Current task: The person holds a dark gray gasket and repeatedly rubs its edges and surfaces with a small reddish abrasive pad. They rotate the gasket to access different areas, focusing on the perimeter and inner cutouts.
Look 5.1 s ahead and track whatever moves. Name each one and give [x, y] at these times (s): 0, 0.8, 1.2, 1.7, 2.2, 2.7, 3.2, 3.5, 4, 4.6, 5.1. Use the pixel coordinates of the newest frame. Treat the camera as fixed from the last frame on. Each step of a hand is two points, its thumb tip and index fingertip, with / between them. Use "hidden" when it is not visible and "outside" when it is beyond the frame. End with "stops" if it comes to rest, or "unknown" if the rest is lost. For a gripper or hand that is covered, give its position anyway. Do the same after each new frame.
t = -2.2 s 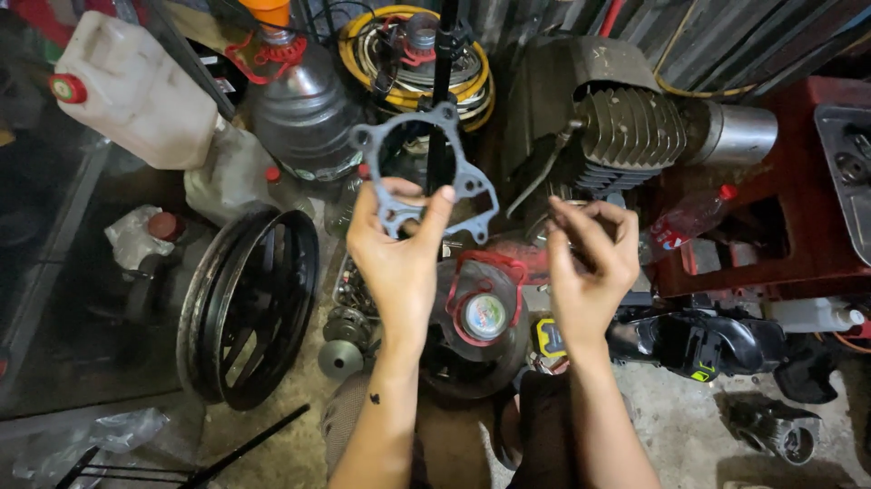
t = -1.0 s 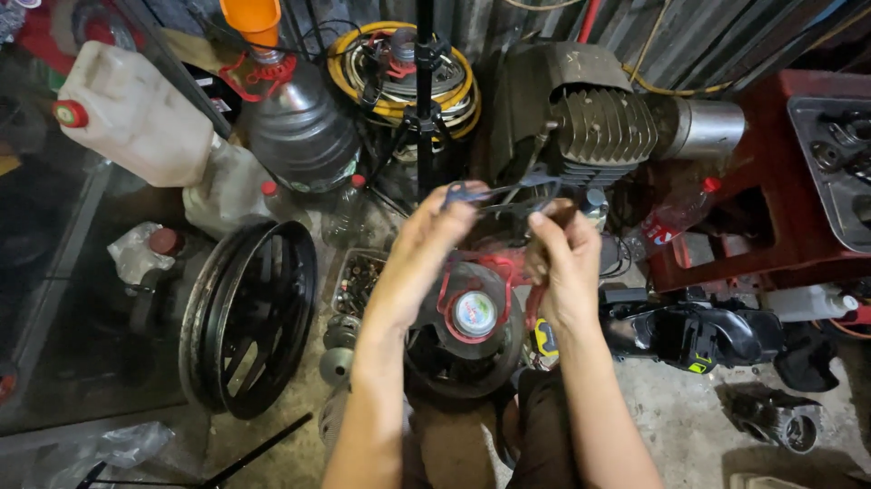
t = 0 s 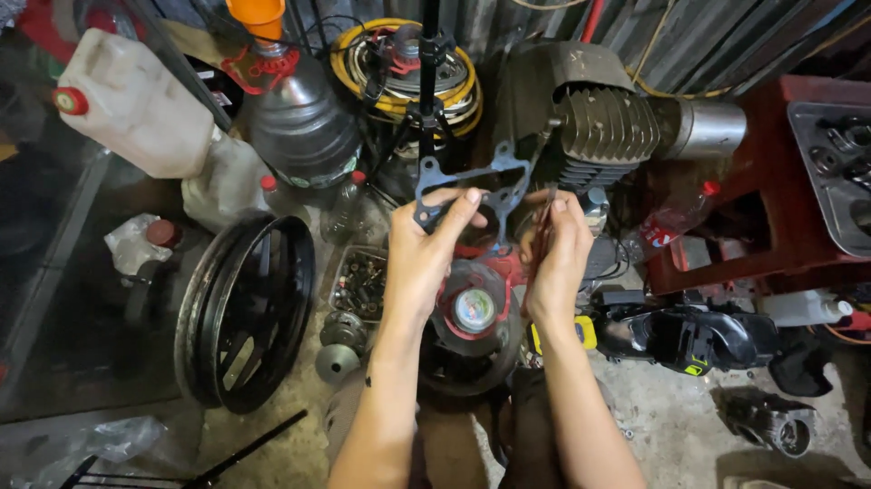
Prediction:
dark gray engine gasket: [474, 198] [443, 184] [453, 195] [446, 196] [433, 211] [439, 236] [439, 268] [429, 273] [426, 286] [418, 275] [423, 270]
slim reddish scraping tool: [539, 238] [504, 256] [504, 257] [515, 227] [514, 251] [501, 276] [470, 299] [475, 297] [478, 283] [469, 278] [468, 274]
left hand: [472, 197]/[479, 202] [436, 171]/[447, 180] [447, 181]/[457, 193] [446, 195]/[447, 192] [406, 226]/[426, 233] [414, 260]/[423, 255] [412, 306]/[412, 307] [400, 302]/[408, 302] [412, 302]/[403, 282] [395, 295]/[396, 276] [401, 294]/[405, 276]
right hand: [561, 202]/[530, 196] [547, 213]/[525, 202] [547, 215]/[529, 208] [540, 201]/[532, 196] [521, 192]/[525, 179] [501, 276]/[512, 254] [467, 308]/[472, 278] [473, 300]/[479, 274] [474, 289]/[480, 262] [468, 277]/[470, 248] [466, 272]/[468, 247]

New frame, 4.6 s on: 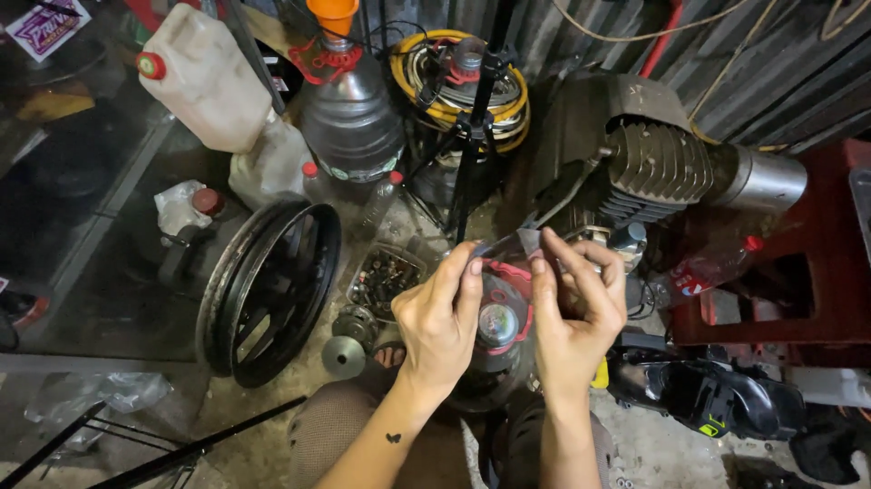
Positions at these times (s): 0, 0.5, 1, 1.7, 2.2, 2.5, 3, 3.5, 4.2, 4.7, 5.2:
dark gray engine gasket: [501, 244] [504, 242] [505, 241] [496, 265] [516, 243] [516, 224] [428, 239] [478, 255] [486, 279] [484, 280] [491, 280]
slim reddish scraping tool: [542, 261] [543, 256] [544, 256] [582, 252] [575, 308] [568, 307] [539, 291] [536, 304] [555, 314] stops
left hand: [475, 260]/[479, 243] [480, 262]/[485, 246] [481, 261]/[484, 245] [454, 242]/[470, 240] [478, 244]/[438, 198] [495, 243]/[490, 245] [447, 236]/[476, 254] [490, 255]/[485, 285] [499, 283]/[468, 316] [500, 284]/[465, 319] [504, 278]/[477, 327]
right hand: [539, 260]/[550, 231] [538, 255]/[550, 228] [539, 255]/[551, 231] [580, 252]/[597, 223] [583, 256]/[582, 253] [581, 255]/[586, 250] [516, 310]/[498, 264] [554, 278]/[525, 294] [508, 309]/[525, 311] [509, 308]/[527, 312] [512, 300]/[527, 314]

